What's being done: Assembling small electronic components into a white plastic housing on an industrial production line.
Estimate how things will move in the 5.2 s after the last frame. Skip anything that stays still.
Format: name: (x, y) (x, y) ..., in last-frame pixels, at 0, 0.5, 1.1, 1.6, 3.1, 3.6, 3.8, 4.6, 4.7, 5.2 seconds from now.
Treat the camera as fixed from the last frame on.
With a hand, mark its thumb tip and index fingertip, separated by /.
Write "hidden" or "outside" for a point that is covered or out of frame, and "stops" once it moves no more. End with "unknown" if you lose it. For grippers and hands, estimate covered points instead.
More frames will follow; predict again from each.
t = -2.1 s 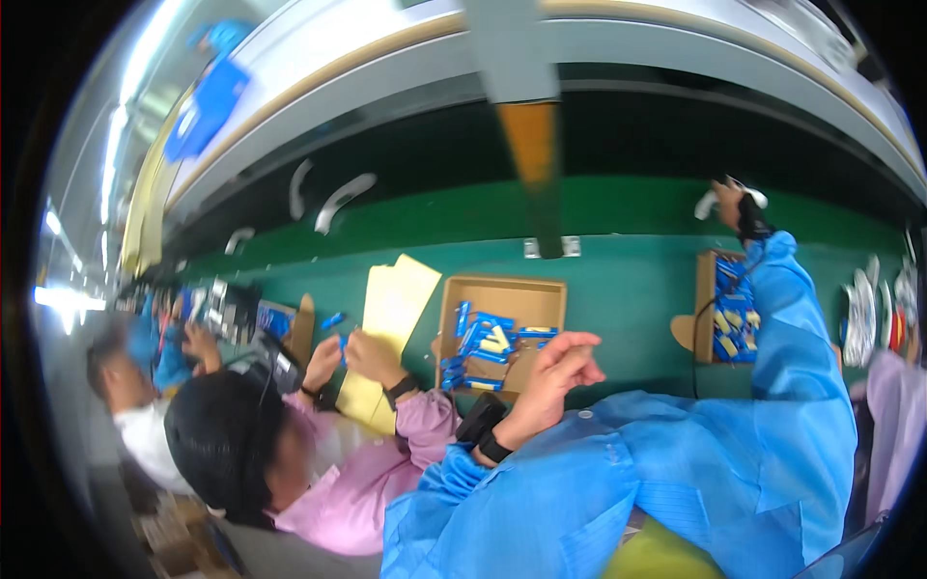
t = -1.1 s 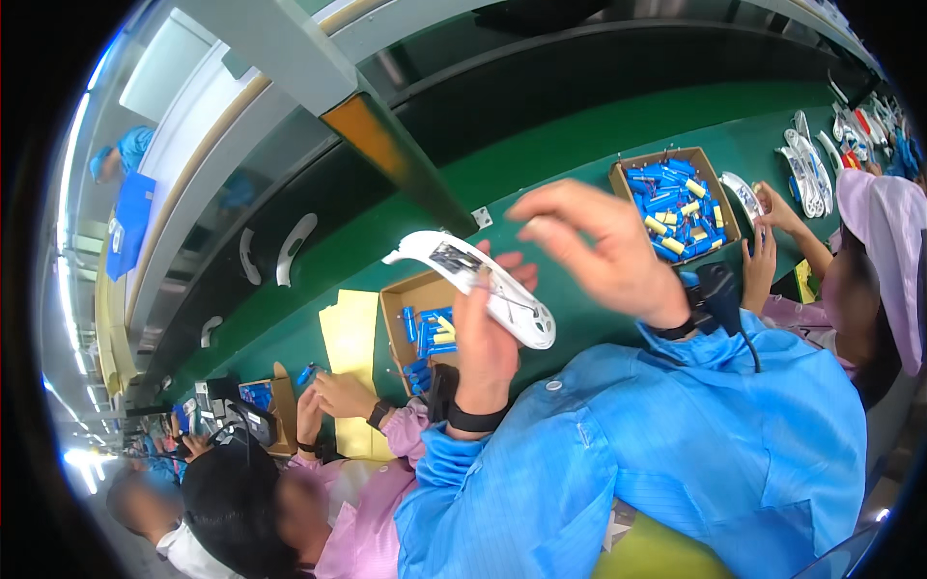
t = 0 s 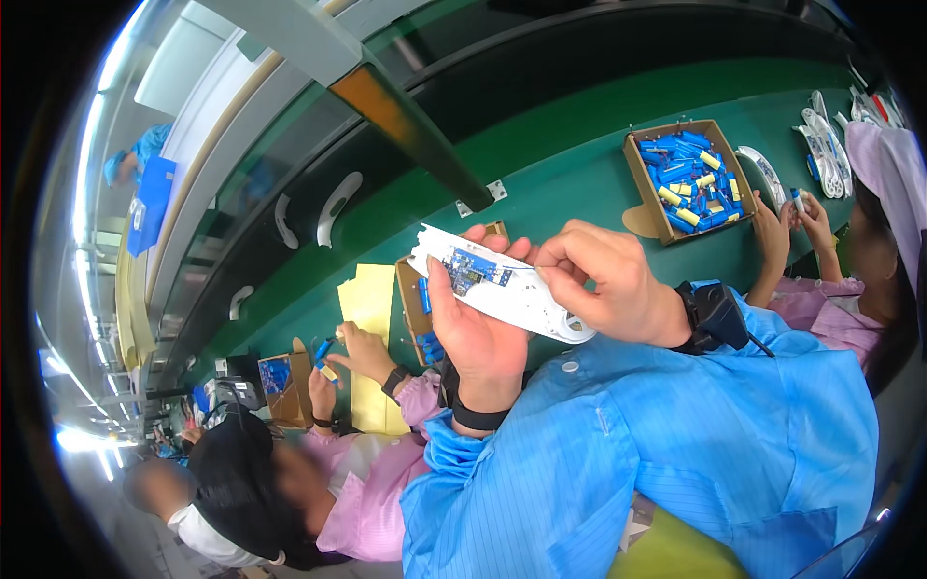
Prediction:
left hand: (426, 267)/(469, 233) (420, 266)/(470, 234) (432, 263)/(480, 236) (445, 265)/(489, 237) (459, 262)/(506, 242) (474, 265)/(512, 244) (480, 261)/(512, 245) (474, 265)/(512, 249) stops
right hand: (550, 274)/(557, 269) (550, 281)/(556, 276) (549, 284)/(559, 280) (545, 278)/(550, 268) (548, 277)/(556, 272) (547, 285)/(557, 282) (548, 283)/(557, 281) (547, 288)/(555, 284) stops

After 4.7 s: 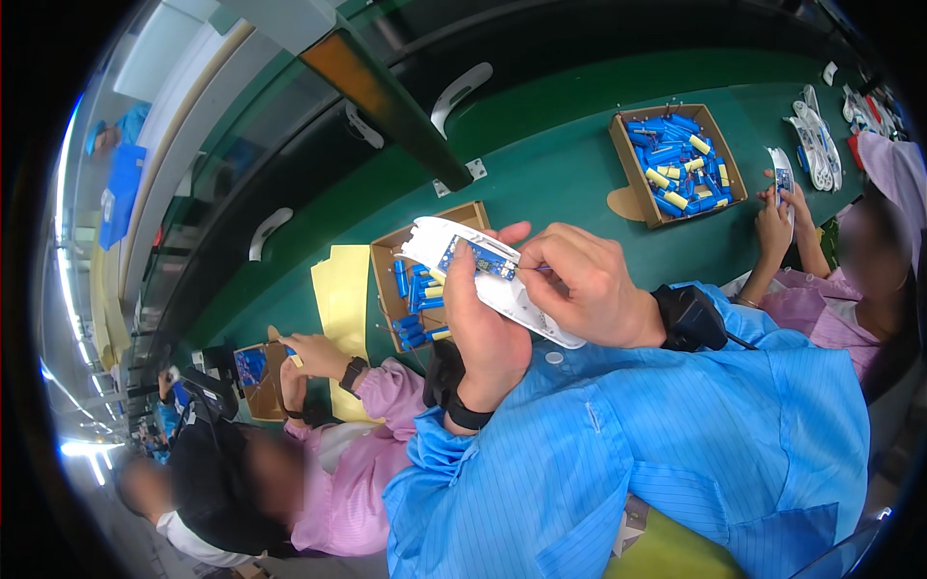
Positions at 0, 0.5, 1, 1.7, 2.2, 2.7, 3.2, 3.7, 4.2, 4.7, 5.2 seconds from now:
white plastic housing with circuit board: (492, 279) (487, 277) (518, 295) (518, 292) (520, 292) (514, 287) (526, 284) (523, 244) (511, 256) (515, 250) (463, 265)
blue cylindrical battery with wire: hidden hidden hidden hidden hidden hidden hidden (637, 192) (545, 232) hidden hidden
left hand: (456, 249)/(496, 232) (456, 252)/(502, 227) (465, 250)/(500, 238) (478, 247)/(517, 231) (481, 254)/(526, 245) (477, 243)/(509, 239) (489, 242)/(518, 244) (555, 227)/(537, 202) (557, 243)/(538, 224) (562, 243)/(544, 225) (493, 240)/(486, 231)
right hand: (532, 271)/(543, 268) (531, 276)/(536, 270) (542, 263)/(540, 251) (547, 284)/(543, 271) (545, 285)/(544, 280) (645, 147)/(649, 131) (646, 132)/(641, 130) (633, 124)/(609, 122) (566, 173)/(544, 157) (536, 220)/(531, 209) (548, 232)/(544, 224)

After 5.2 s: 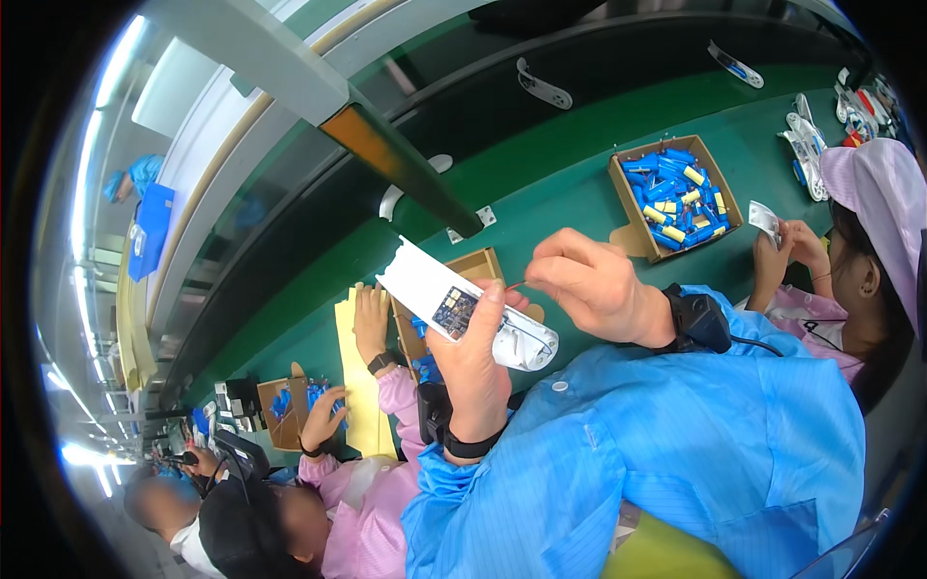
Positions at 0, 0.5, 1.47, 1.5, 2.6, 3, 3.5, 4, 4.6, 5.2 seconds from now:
white plastic housing with circuit board: (469, 311) (473, 304) (488, 296) (488, 296) (482, 297) (475, 301) (476, 302) (478, 308) (497, 329) (500, 340)
left hand: (493, 289)/(489, 280) (487, 278)/(490, 273) (428, 284)/(477, 262) (428, 283)/(477, 262) (434, 281)/(486, 264) (434, 288)/(487, 272) (443, 286)/(491, 278) (450, 292)/(495, 284) (463, 288)/(500, 283) (470, 285)/(504, 291)
right hand: (543, 279)/(538, 273) (555, 288)/(551, 284) (529, 306)/(531, 299) (529, 306)/(531, 300) (524, 304)/(529, 301) (521, 309)/(519, 302) (519, 315)/(520, 309) (519, 317)/(522, 314) (524, 321)/(527, 315) (533, 328)/(533, 315)

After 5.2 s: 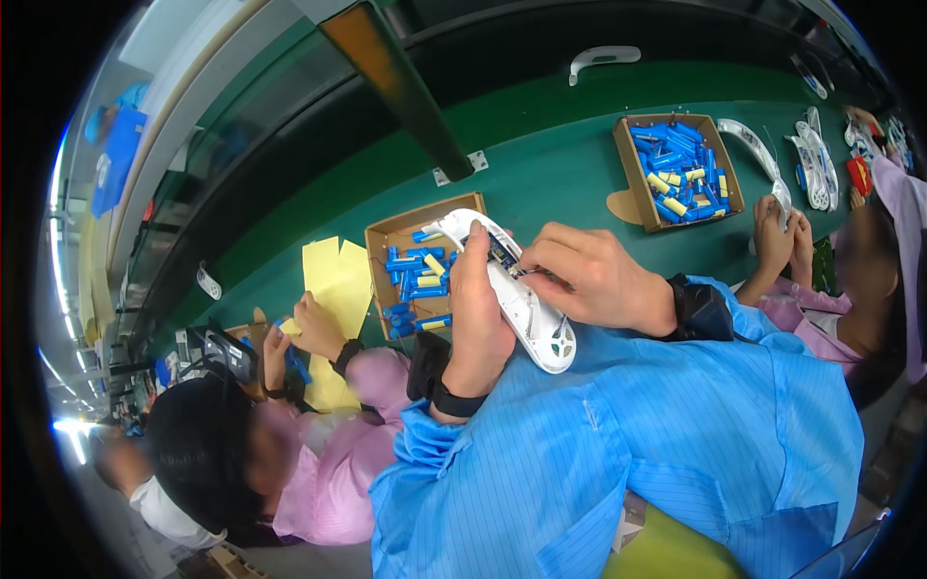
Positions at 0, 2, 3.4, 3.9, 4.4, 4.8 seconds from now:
white plastic housing with circuit board: (510, 287) (597, 64) stops
white plastic housing with circuit board: (603, 55) (603, 55) (518, 227) (495, 248) (482, 245) (476, 251)
left hand: (467, 225)/(504, 236) (489, 220)/(497, 215) (478, 211)/(511, 190) (495, 212)/(491, 205) (518, 221)/(492, 214) (510, 229)/(484, 216)
right hand: (533, 280)/(536, 266) (663, 77)/(659, 79) (540, 217)/(540, 206) (540, 220)/(545, 207) (540, 228)/(538, 222) (538, 231)/(539, 225)

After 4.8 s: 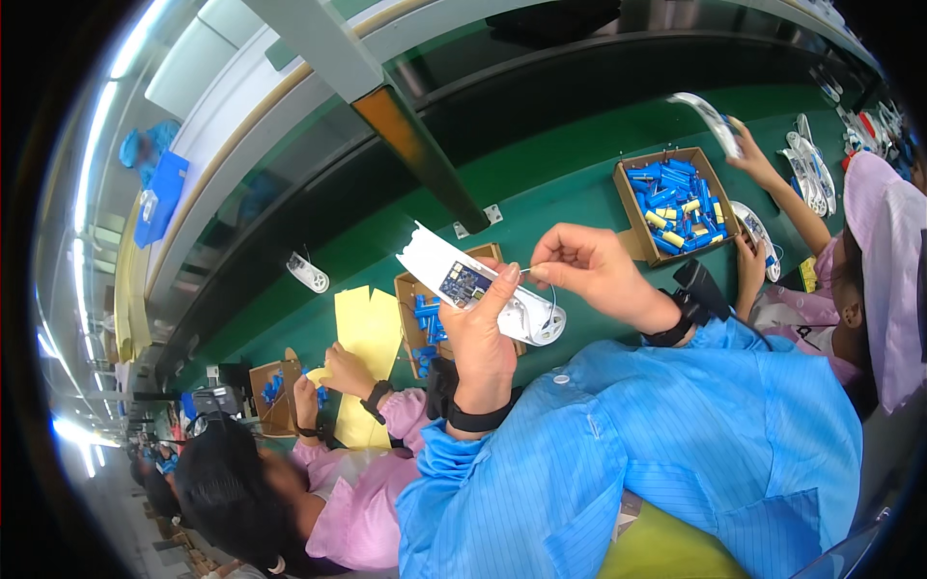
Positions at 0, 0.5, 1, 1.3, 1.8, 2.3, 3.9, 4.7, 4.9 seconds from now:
white plastic housing with circuit board: (481, 288) (491, 288) (503, 298) (506, 297) (511, 296) (514, 299) (520, 336) (523, 303) (520, 293)
blue cylindrical battery with wire: hidden hidden hidden hidden hidden hidden hidden (632, 191) (587, 234)
left hand: (514, 271)/(492, 262) (514, 274)/(497, 260) (445, 269)/(484, 253) (444, 268)/(480, 251) (457, 266)/(490, 254) (456, 267)/(488, 255) (491, 287)/(520, 284) (550, 269)/(540, 258) (545, 261)/(534, 249)
right hand: (537, 272)/(538, 267) (544, 286)/(547, 279) (541, 298)/(548, 295) (541, 296)/(541, 293) (544, 298)/(543, 296) (538, 298)/(544, 294) (554, 289)/(555, 276) (639, 186)/(639, 167) (598, 231)/(603, 211)

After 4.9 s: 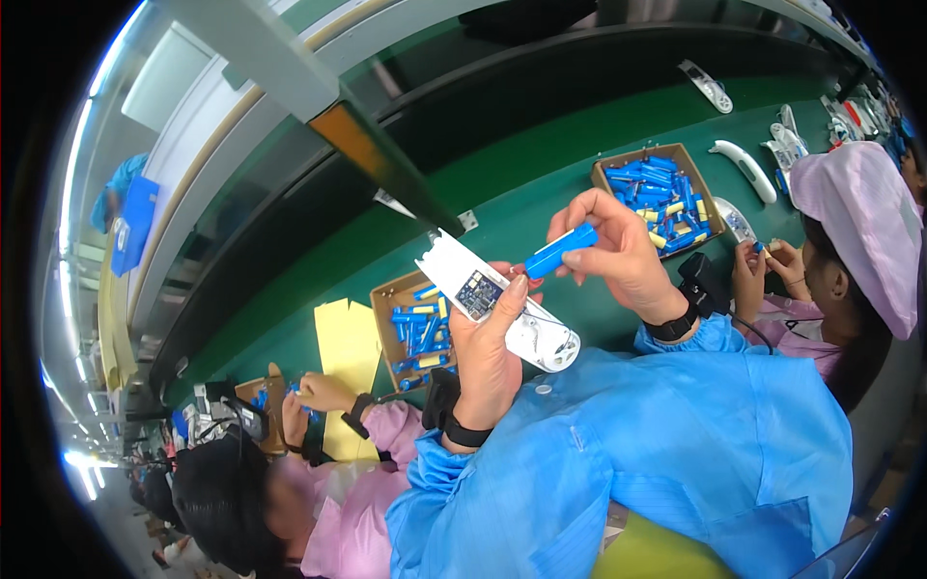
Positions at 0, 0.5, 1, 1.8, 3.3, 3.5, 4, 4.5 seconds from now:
white plastic housing with circuit board: (497, 303) (432, 329) (449, 325) (482, 332) stops
blue cylindrical battery with wire: (561, 250) (540, 285) (536, 296) hidden hidden hidden hidden hidden
left hand: (517, 281)/(505, 266) (457, 302)/(425, 291) (487, 310)/(455, 291) (483, 305)/(469, 293) (425, 293)/(461, 278) (429, 291)/(464, 280) (428, 292)/(468, 282) (485, 295)/(480, 282)
right hand: (572, 247)/(577, 224) (551, 285)/(542, 264) (507, 308)/(502, 298) (519, 307)/(521, 301) (511, 324)/(516, 320) (512, 321)/(520, 317) (511, 329)/(517, 323) (528, 296)/(529, 294)

